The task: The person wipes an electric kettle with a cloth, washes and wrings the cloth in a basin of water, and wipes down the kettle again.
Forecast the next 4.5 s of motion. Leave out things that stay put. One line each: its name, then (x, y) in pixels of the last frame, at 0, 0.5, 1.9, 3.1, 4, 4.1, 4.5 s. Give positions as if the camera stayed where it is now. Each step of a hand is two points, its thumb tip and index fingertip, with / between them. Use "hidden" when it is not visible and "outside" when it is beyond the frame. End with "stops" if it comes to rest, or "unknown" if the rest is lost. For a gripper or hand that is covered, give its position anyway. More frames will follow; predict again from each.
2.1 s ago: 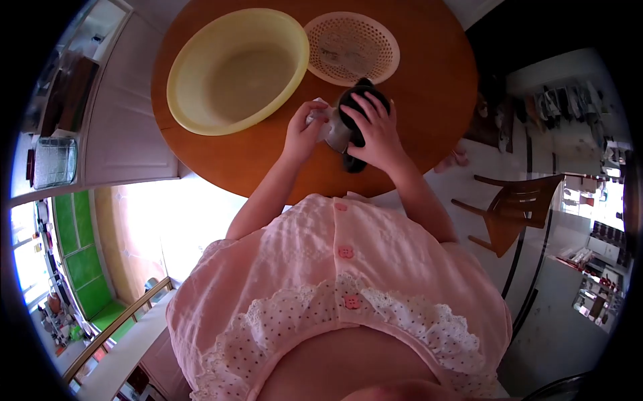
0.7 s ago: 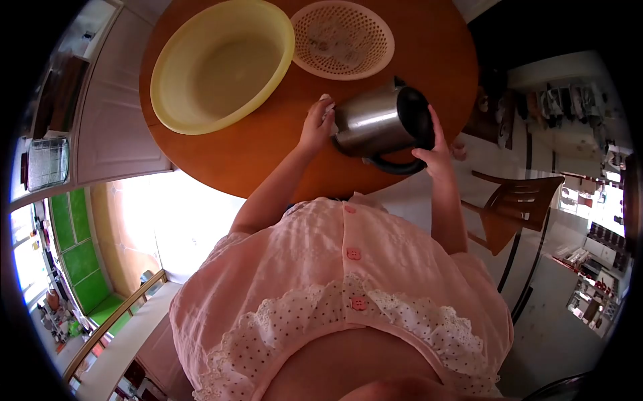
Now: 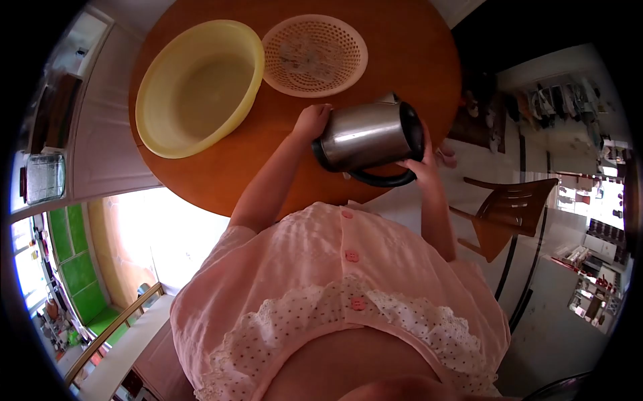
stainless steel electric kettle: (368, 135) (351, 147) (339, 142) (342, 127) (394, 99) stops
small white cloth: (309, 119) (309, 119) (283, 138) hidden (317, 137) (300, 142) (234, 156)
left hand: (328, 108)/(329, 110) (306, 118)/(310, 120) (303, 113)/(314, 117) (300, 158)/(298, 136) (315, 126)/(320, 121) (299, 127)/(304, 125) (230, 143)/(239, 139)
right hand: (408, 162)/(421, 122) (391, 167)/(406, 127) (379, 167)/(389, 129) (374, 156)/(392, 119) (408, 115)/(430, 89) (406, 114)/(430, 89) (278, 144)/(277, 116)

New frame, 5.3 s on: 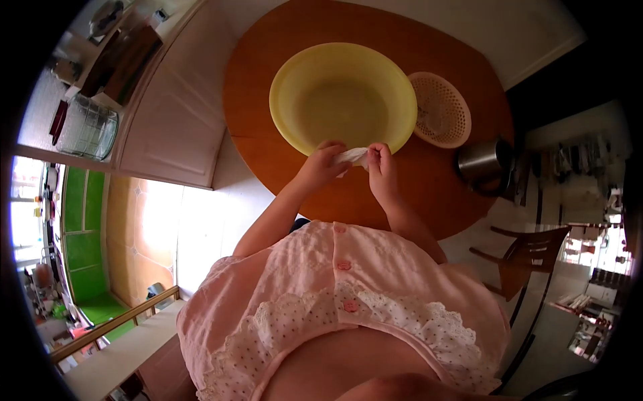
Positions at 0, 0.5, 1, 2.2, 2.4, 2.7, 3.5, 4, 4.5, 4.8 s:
small white cloth: (353, 157) (352, 121) (334, 98) (339, 87) (341, 105) (336, 118) (343, 116) (340, 126) (346, 103) (339, 124)
left hand: (347, 163)/(347, 149) (347, 124)/(349, 112) (328, 93)/(327, 90) (320, 87)/(317, 76) (320, 122)/(324, 113) (319, 128)/(326, 127) (329, 137)/(331, 116) (329, 112)/(330, 108) (330, 82)/(325, 82) (321, 114)/(320, 111)
right hand: (370, 150)/(367, 151) (354, 112)/(352, 109) (350, 91)/(346, 92) (370, 91)/(366, 86) (361, 107)/(362, 111) (353, 125)/(355, 124) (343, 136)/(347, 118) (355, 122)/(357, 111) (369, 91)/(372, 89) (363, 126)/(362, 122)

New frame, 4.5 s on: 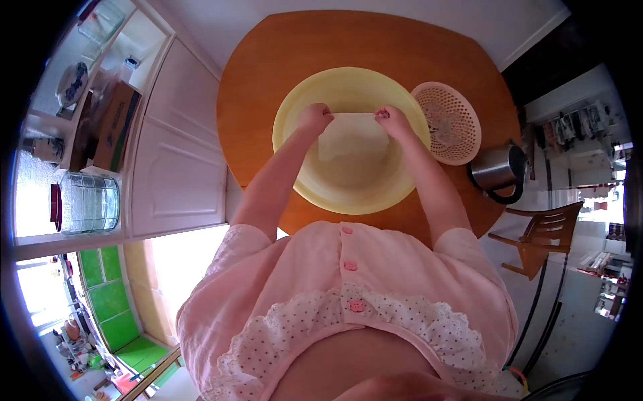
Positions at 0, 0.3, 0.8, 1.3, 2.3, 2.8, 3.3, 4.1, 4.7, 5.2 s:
small white cloth: (353, 135) (351, 160) (348, 146) (351, 157) (355, 153) (359, 150) (350, 158) (350, 152) (357, 148) (357, 156)
left hand: (333, 118)/(326, 116) (330, 153)/(327, 149) (343, 172)/(342, 148) (335, 145)/(334, 138) (331, 154)/(328, 151) (346, 168)/(352, 141) (343, 174)/(347, 153) (336, 143)/(333, 135) (357, 130)/(353, 125) (333, 140)/(331, 138)
right hand: (375, 118)/(377, 114) (376, 160)/(374, 154) (348, 169)/(348, 143) (364, 135)/(362, 127) (386, 155)/(388, 150) (355, 160)/(355, 136) (354, 169)/(351, 145) (367, 131)/(372, 129) (370, 134)/(376, 129) (392, 148)/(401, 145)

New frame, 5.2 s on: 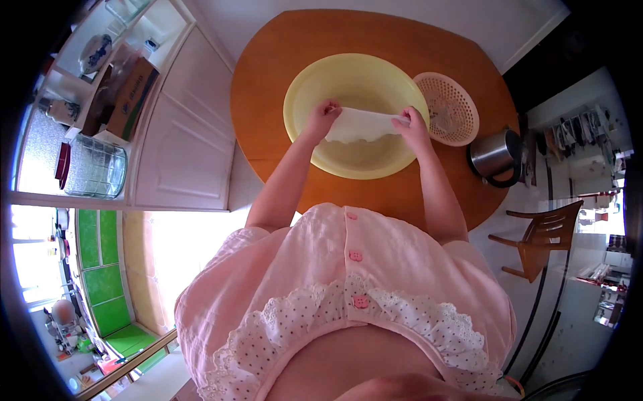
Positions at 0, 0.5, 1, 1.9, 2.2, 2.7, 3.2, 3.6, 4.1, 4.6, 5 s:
small white cloth: (362, 125) (357, 143) (376, 112) (360, 125) (365, 127) (353, 130) (368, 129) (366, 129) (362, 130) (371, 116) (373, 126)
left hand: (340, 109)/(338, 109) (363, 116)/(366, 112) (368, 130)/(366, 126) (350, 125)/(353, 114) (353, 130)/(358, 121) (346, 120)/(347, 125) (352, 124)/(355, 123) (350, 127)/(356, 124) (353, 126)/(352, 132) (365, 127)/(362, 119) (352, 122)/(346, 126)
right hand: (394, 119)/(402, 117) (360, 125)/(367, 120) (388, 100)/(390, 95) (374, 125)/(367, 126) (377, 123)/(371, 124) (368, 138)/(365, 135) (385, 123)/(372, 124) (379, 126)/(366, 133) (370, 136)/(369, 129) (378, 107)/(367, 104) (378, 111)/(374, 121)

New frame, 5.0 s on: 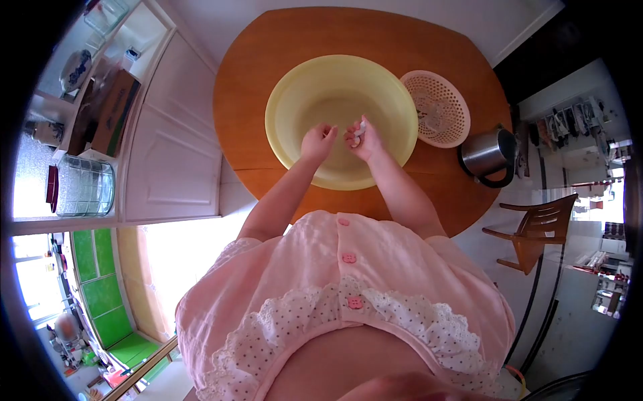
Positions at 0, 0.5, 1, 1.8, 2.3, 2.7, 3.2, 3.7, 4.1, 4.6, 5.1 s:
small white cloth: (359, 132) (358, 137) (345, 130) (349, 137) (344, 147) (341, 156) (359, 159) (367, 160) (362, 159) (365, 149) (357, 142)
left hand: (336, 129)/(330, 132) (341, 133)/(334, 136) (342, 137)/(337, 132) (338, 133)/(336, 127) (338, 134)/(339, 129) (346, 147)/(343, 136) (350, 154)/(350, 142) (352, 156)/(351, 149) (363, 151)/(361, 145) (361, 135)/(358, 132) (332, 118)/(342, 126)
right hand: (364, 115)/(359, 127) (359, 121)/(361, 132) (348, 121)/(339, 121) (354, 135)/(352, 131) (352, 145)/(350, 144) (351, 150)/(351, 146) (375, 146)/(373, 142) (376, 161)/(377, 143) (370, 152)/(371, 134) (388, 131)/(383, 126) (399, 125)/(375, 128)

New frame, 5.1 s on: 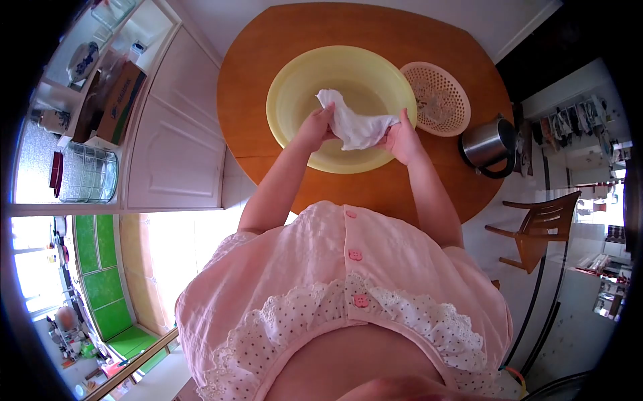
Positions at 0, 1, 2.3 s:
small white cloth: (356, 125) (392, 131) (381, 142)
yellow plastic basin: (342, 109) (342, 109) (337, 83)
left hand: (331, 102)/(341, 111) (350, 132)/(349, 129) (320, 122)/(319, 98)
right hand: (396, 108)/(373, 112) (431, 121)/(428, 118) (400, 108)/(400, 104)

